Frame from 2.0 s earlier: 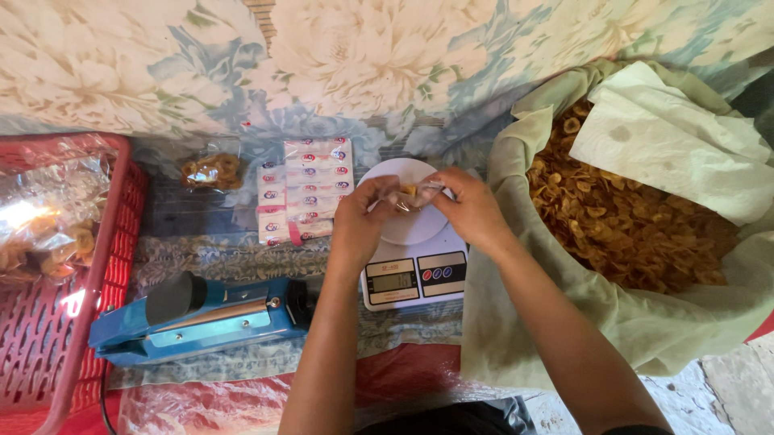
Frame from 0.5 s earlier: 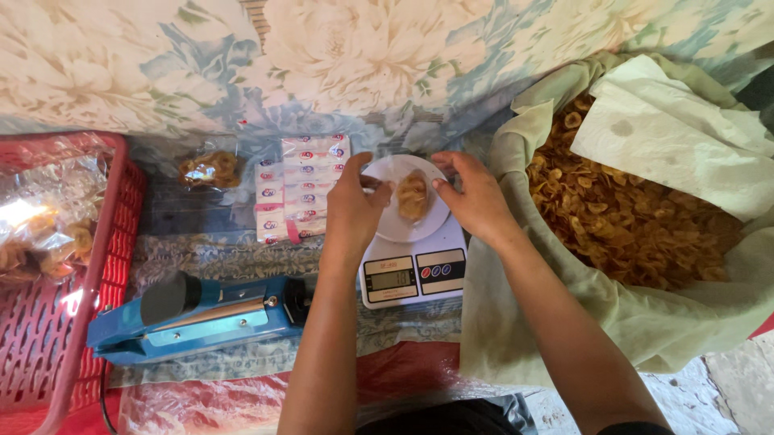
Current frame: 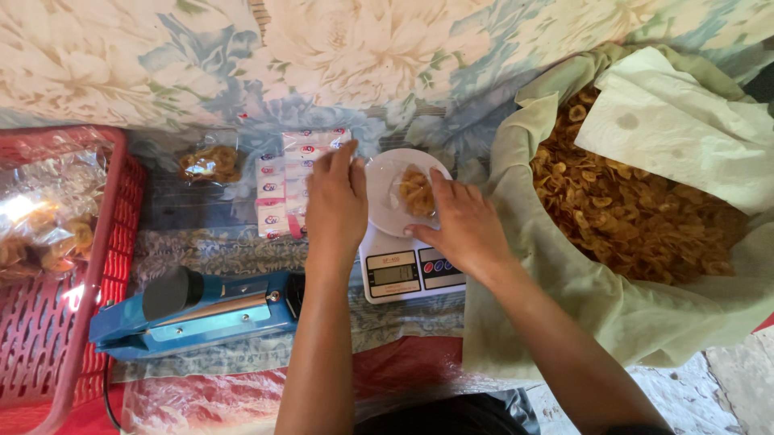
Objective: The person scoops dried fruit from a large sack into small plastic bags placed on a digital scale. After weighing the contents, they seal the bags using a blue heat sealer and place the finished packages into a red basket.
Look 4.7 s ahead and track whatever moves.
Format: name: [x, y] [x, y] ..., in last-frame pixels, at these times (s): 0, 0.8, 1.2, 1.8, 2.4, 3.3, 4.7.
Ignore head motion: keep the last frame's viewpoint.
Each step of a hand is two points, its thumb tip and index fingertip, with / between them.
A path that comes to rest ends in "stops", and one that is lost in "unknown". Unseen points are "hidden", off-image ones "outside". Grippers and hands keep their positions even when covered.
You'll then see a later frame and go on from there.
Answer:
small clump of banana chips: hidden hidden hidden [590, 169] [603, 162] [555, 162] [567, 147]
left hand: [361, 163]/[353, 138] [386, 193]/[371, 181] [385, 173]/[383, 153] [398, 188]/[398, 170] [397, 192]/[400, 177] [557, 153]/[553, 136] [554, 156]/[553, 150]
right hand: [414, 234]/[437, 171] [467, 183]/[466, 142] [600, 177]/[593, 162] [597, 191]/[580, 152] [627, 169]/[626, 157] [552, 177]/[540, 159] [580, 157]/[567, 141]

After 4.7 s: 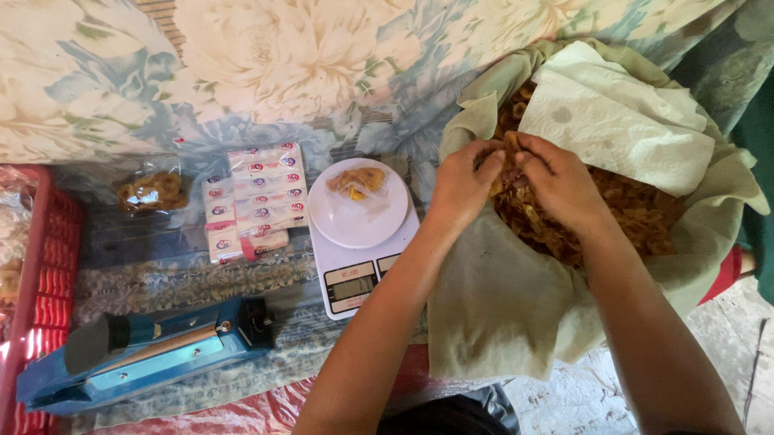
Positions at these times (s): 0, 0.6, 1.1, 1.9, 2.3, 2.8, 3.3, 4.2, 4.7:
small clump of banana chips: [510, 145] [520, 143] [510, 145] [502, 149] [499, 143] [524, 161] [528, 159] [508, 154] [485, 163]
left hand: [499, 155]/[498, 149] [514, 142]/[515, 144] [505, 139]/[509, 140] [494, 145]/[501, 145] [495, 144]/[490, 136] [524, 173]/[530, 139] [526, 173]/[534, 143] [506, 137]/[509, 136] [485, 159]/[495, 127]
right hand: [524, 154]/[511, 139] [533, 149]/[529, 133] [519, 165]/[523, 131] [514, 172]/[510, 147] [538, 153]/[536, 135] [544, 142]/[522, 145] [543, 148]/[520, 152] [534, 154]/[530, 163] [522, 170]/[535, 163]

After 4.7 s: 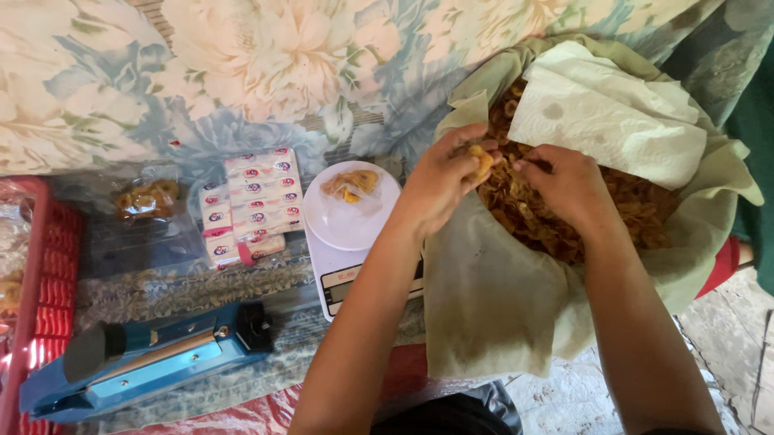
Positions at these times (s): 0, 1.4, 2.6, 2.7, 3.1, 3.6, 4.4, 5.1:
small clear plastic bag of banana chips: [352, 188] [339, 197] stops
small clump of banana chips: [480, 161] [333, 206] [326, 200] [342, 204] [352, 217] hidden hidden [337, 218]
left hand: [479, 157]/[489, 126] [338, 211]/[340, 185] [334, 209]/[324, 188] [350, 213]/[330, 184] [357, 224]/[340, 188] [344, 224]/[317, 191] [342, 219]/[320, 193] [328, 205]/[296, 176]
right hand: [518, 168]/[530, 161] [357, 205]/[354, 188] [365, 204]/[355, 185] [361, 210]/[351, 184] [370, 209]/[367, 196] [370, 229]/[370, 222] [353, 220]/[346, 209] [554, 166]/[539, 155]

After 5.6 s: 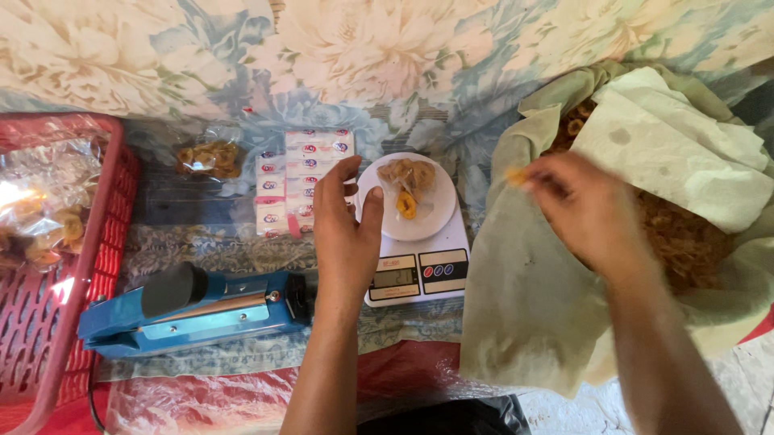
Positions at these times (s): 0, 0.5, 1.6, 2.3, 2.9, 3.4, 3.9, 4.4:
golden banana chip: [518, 176] [406, 204] hidden hidden hidden hidden hidden hidden
golden banana chip: hidden hidden hidden [496, 189] [423, 221] hidden hidden hidden
left hand: [377, 190]/[356, 158] [400, 208]/[372, 171] [399, 208]/[373, 168] [417, 219]/[417, 193] [402, 223]/[369, 192] [409, 213]/[379, 181] [405, 211]/[389, 184] [400, 212]/[385, 182]
right hand: [528, 187]/[529, 172] [422, 223]/[423, 213] [565, 185]/[555, 172] [511, 186]/[499, 169] [430, 219]/[423, 196] [422, 221]/[412, 195] [416, 210]/[409, 178] [447, 196]/[442, 181]

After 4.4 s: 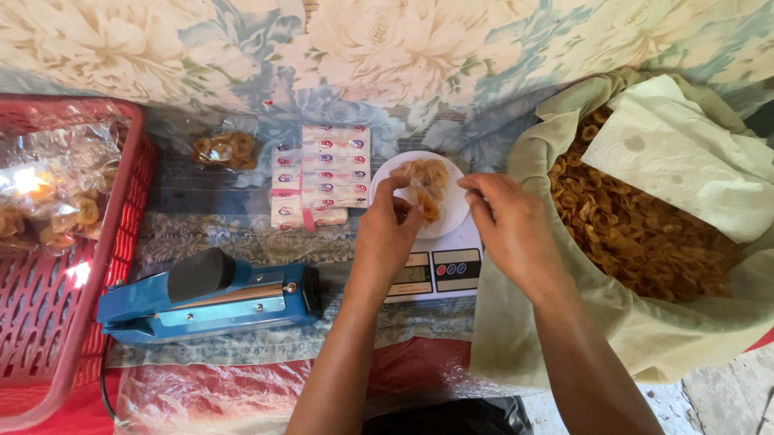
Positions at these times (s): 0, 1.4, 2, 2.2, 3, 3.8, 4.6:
small clear plastic bag of banana chips: [424, 186] [428, 182] [425, 206] [416, 209] [431, 199] [420, 204] [410, 188]
left hand: [418, 210]/[404, 180] [404, 192]/[394, 158] [387, 188]/[386, 176] [373, 192]/[364, 167] [430, 236]/[420, 191] [414, 232]/[403, 178] [414, 218]/[402, 163]
right hand: [468, 196]/[464, 182] [469, 214]/[456, 202] [463, 196]/[464, 185] [464, 185]/[461, 175] [466, 209]/[465, 194] [458, 198]/[450, 195] [426, 222]/[428, 183]

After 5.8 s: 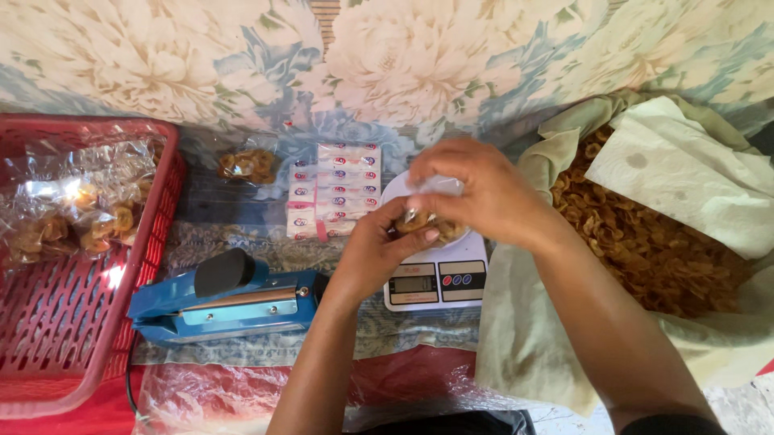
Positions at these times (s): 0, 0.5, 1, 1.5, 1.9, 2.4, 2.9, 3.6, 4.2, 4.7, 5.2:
small clear plastic bag of banana chips: [428, 214] [419, 213] [421, 179] [426, 173] [419, 211] [419, 218] [413, 209] [424, 217] [426, 211] [408, 235] [399, 254]
left hand: [435, 236]/[431, 211] [425, 227]/[419, 200] [394, 197]/[399, 177] [414, 234]/[393, 164] [400, 193]/[401, 187] [394, 194]/[401, 195] [392, 198]/[393, 194] [411, 244]/[402, 166] [414, 222]/[414, 196] [385, 208]/[396, 199] [378, 244]/[375, 232]
right hand: [418, 185]/[423, 174] [412, 179]/[411, 142] [449, 209]/[445, 163] [441, 214]/[445, 165] [449, 201]/[444, 188] [448, 190]/[436, 188] [450, 193]/[439, 191] [454, 189]/[441, 183] [505, 185]/[499, 175] [440, 211]/[429, 205] [415, 219]/[408, 224]

